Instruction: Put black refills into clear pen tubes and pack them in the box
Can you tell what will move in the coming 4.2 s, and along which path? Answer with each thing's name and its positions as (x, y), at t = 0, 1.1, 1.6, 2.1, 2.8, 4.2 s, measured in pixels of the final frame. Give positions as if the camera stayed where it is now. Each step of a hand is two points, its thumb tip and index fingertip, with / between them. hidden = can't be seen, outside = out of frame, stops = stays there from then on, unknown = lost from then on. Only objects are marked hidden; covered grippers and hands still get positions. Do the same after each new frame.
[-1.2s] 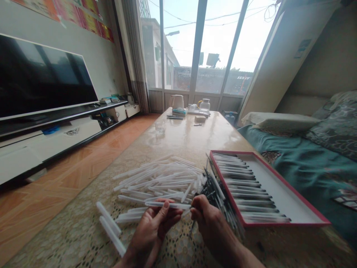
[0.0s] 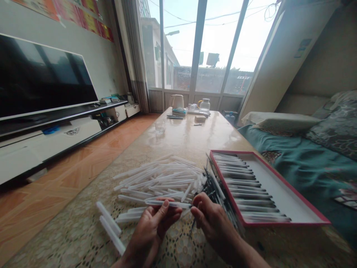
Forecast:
clear pen tube: (168, 204) (169, 204) (169, 204) (170, 204) (172, 210) (212, 176)
left hand: (171, 204)/(171, 201) (173, 203)/(171, 201) (172, 203)/(170, 201) (174, 203)/(173, 202) (183, 212)/(183, 211) (197, 190)/(200, 190)
right hand: (194, 208)/(195, 215) (193, 207)/(194, 216) (194, 207)/(193, 214) (193, 207)/(196, 220) (190, 216)/(189, 220) (218, 183)/(215, 188)

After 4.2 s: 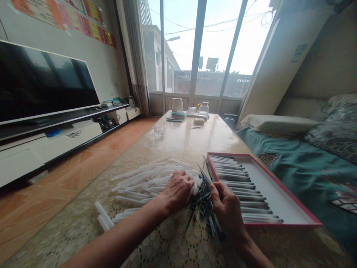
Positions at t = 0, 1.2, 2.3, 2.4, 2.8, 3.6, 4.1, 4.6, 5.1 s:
clear pen tube: (206, 178) (181, 202) (180, 218) (180, 219) (209, 178) hidden hidden hidden hidden
clear pen tube: hidden hidden hidden hidden hidden (178, 190) (173, 191) (219, 165) (194, 193)
left hand: (192, 192)/(195, 192) (165, 197)/(165, 200) (173, 213)/(172, 220) (174, 214)/(173, 221) (169, 203)/(172, 198) (162, 197)/(161, 199) (160, 195)/(159, 198) (159, 195)/(159, 197) (177, 211)/(178, 203)
right hand: (211, 185)/(209, 190) (199, 210)/(197, 211) (188, 220)/(193, 234) (187, 221)/(193, 236) (215, 185)/(210, 186) (223, 177)/(219, 176) (186, 193)/(177, 190) (222, 165)/(221, 167) (199, 189)/(201, 194)

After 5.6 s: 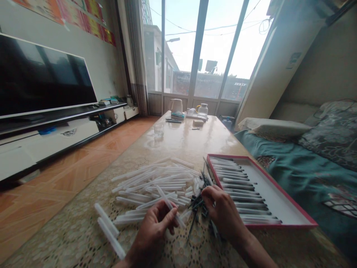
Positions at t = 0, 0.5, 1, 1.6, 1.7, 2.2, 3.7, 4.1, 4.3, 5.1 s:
clear pen tube: (170, 206) (164, 203) (166, 205) (160, 203) (159, 202) (165, 205) stops
black pen refill: hidden (198, 199) (215, 204) (191, 205) (187, 203) hidden hidden hidden hidden hidden
left hand: (180, 210)/(178, 212) (169, 204)/(166, 203) (164, 207)/(165, 203) (163, 206)/(163, 203) (162, 205)/(162, 202) (168, 207)/(165, 203) (170, 205)/(166, 205) stops
right hand: (205, 197)/(201, 202) (207, 198)/(204, 203) (201, 208)/(200, 207) (203, 209)/(197, 208) (205, 213)/(201, 215) (203, 216)/(199, 220) (192, 208)/(193, 223) (191, 208)/(192, 223) (189, 210)/(190, 216) (190, 210)/(190, 218)

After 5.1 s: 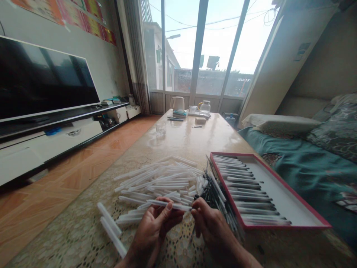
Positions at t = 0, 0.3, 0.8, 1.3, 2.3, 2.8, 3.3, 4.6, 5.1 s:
clear pen tube: (169, 205) (169, 205) (170, 206) (170, 205) (199, 186) (203, 185) (199, 186) (182, 211) (186, 216)
left hand: (174, 205)/(170, 203) (174, 204)/(170, 203) (175, 205)/(171, 204) (175, 206)/(172, 204) (184, 224)/(189, 212) (184, 191)/(187, 195) (183, 197)/(184, 197) (175, 208)/(173, 210) (177, 212)/(177, 212)
right hand: (193, 210)/(194, 218) (193, 209)/(194, 219) (194, 207)/(195, 221) (193, 207)/(196, 223) (206, 197)/(203, 204) (209, 194)/(207, 199) (208, 199)/(204, 197) (194, 218)/(194, 224) (195, 220)/(196, 231)

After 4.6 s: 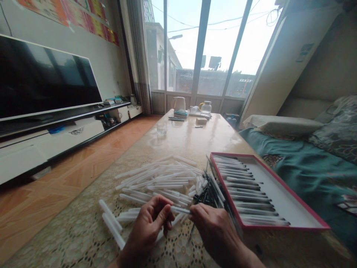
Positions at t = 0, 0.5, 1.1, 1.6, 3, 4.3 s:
clear pen tube: (181, 210) (185, 214) (255, 180) (243, 182) hidden hidden
clear pen tube: hidden hidden (176, 219) (177, 214) (165, 193) (167, 206)
left hand: (174, 206)/(172, 208) (176, 210)/(176, 210) (173, 223)/(179, 221) (170, 220)/(179, 220) (172, 205)/(169, 205) (165, 207)/(166, 206)
right hand: (193, 216)/(193, 222) (194, 218)/(195, 229) (249, 181)/(244, 183) (262, 184)/(260, 180) (203, 201)/(198, 202) (208, 195)/(207, 195)

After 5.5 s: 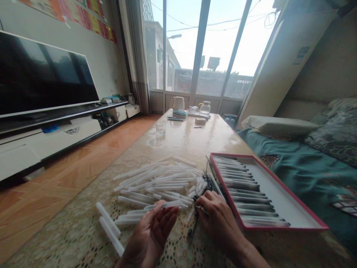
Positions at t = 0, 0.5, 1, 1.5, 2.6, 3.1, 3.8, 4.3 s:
left hand: (162, 208)/(164, 204) (167, 210)/(164, 210) (168, 209)/(165, 209) (167, 208)/(164, 206) (174, 208)/(168, 205) stops
right hand: (203, 208)/(198, 212) (203, 209)/(197, 214) (206, 208)/(198, 212) (194, 211)/(193, 212) (191, 210)/(192, 219) (192, 210)/(192, 225) (192, 209)/(192, 223) (191, 211)/(191, 219)

